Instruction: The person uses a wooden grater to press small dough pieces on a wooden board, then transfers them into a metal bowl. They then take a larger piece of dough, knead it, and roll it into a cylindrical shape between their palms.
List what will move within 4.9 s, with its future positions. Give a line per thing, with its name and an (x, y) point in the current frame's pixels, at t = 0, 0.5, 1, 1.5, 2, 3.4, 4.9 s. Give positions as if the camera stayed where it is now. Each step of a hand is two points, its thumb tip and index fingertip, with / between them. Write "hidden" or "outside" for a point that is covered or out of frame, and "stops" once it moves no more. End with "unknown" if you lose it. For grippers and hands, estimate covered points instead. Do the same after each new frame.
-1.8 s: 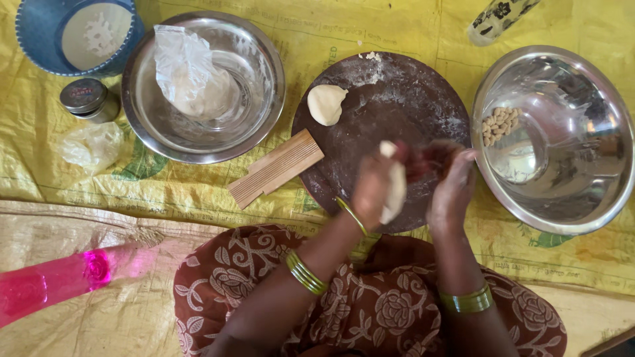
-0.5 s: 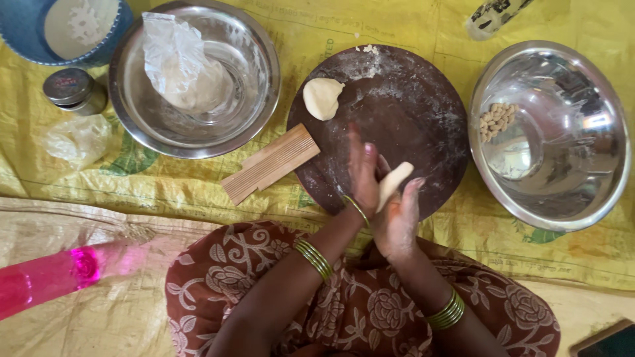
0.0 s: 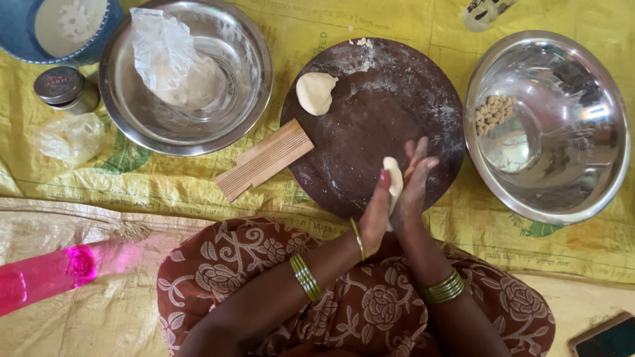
elongated dough roll: (394, 182) (385, 177) (396, 167) (353, 166) (432, 172) (393, 185) (359, 173)
left hand: (387, 174)/(385, 167) (374, 161)/(395, 165) (371, 155)/(387, 144) (337, 125)/(377, 136) (414, 187)/(412, 162) (397, 162)/(375, 131) (351, 136)/(365, 139)
right hand: (431, 169)/(430, 139) (413, 160)/(386, 131) (428, 147)/(417, 118) (365, 198)/(366, 147) (470, 147)/(449, 124) (429, 177)/(406, 146) (390, 173)/(360, 149)

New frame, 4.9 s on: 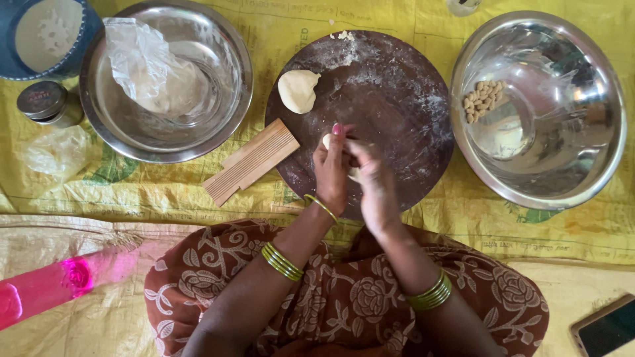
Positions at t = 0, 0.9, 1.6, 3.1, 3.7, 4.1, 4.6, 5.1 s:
elongated dough roll: (349, 166) (424, 187) hidden (389, 187) (367, 163) (405, 190) (338, 157) (405, 191)
left hand: (340, 129)/(356, 130) (410, 173)/(400, 137) (365, 154)/(365, 127) (443, 184)/(405, 130) (364, 137)/(322, 94) (446, 243)/(422, 169) (310, 121)/(277, 92) (442, 232)/(414, 167)
right hand: (378, 164)/(349, 141) (427, 147)/(413, 128) (395, 159)/(381, 134) (457, 143)/(412, 112) (421, 163)/(369, 129) (479, 134)/(426, 100) (366, 195)/(345, 139) (455, 138)/(420, 106)

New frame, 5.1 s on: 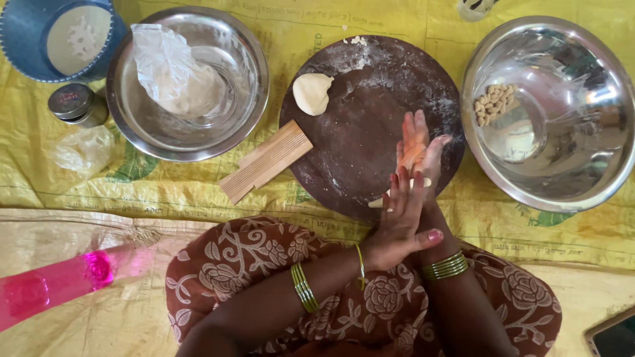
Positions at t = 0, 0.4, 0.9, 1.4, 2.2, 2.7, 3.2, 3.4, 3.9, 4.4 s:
elongated dough roll: (400, 192) (357, 158) (399, 200) (360, 148) (362, 124) (360, 147) (370, 146) (371, 122) (359, 153) (370, 113)
left hand: (433, 230)/(409, 169) (341, 116)/(316, 87) (442, 229)/(417, 170) (348, 111)/(354, 110) (321, 103)/(328, 93) (282, 91)/(286, 78) (307, 89)/(307, 77) (260, 81)/(267, 69) (216, 78)/(248, 62) (226, 80)/(260, 66)
right hand: (447, 141)/(416, 110) (390, 175)/(353, 152) (451, 145)/(409, 122) (381, 150)/(371, 154) (341, 188)/(348, 187) (371, 162)/(376, 142) (350, 144)/(362, 118) (356, 94)/(378, 71) (324, 169)/(350, 135) (351, 81)/(379, 57)

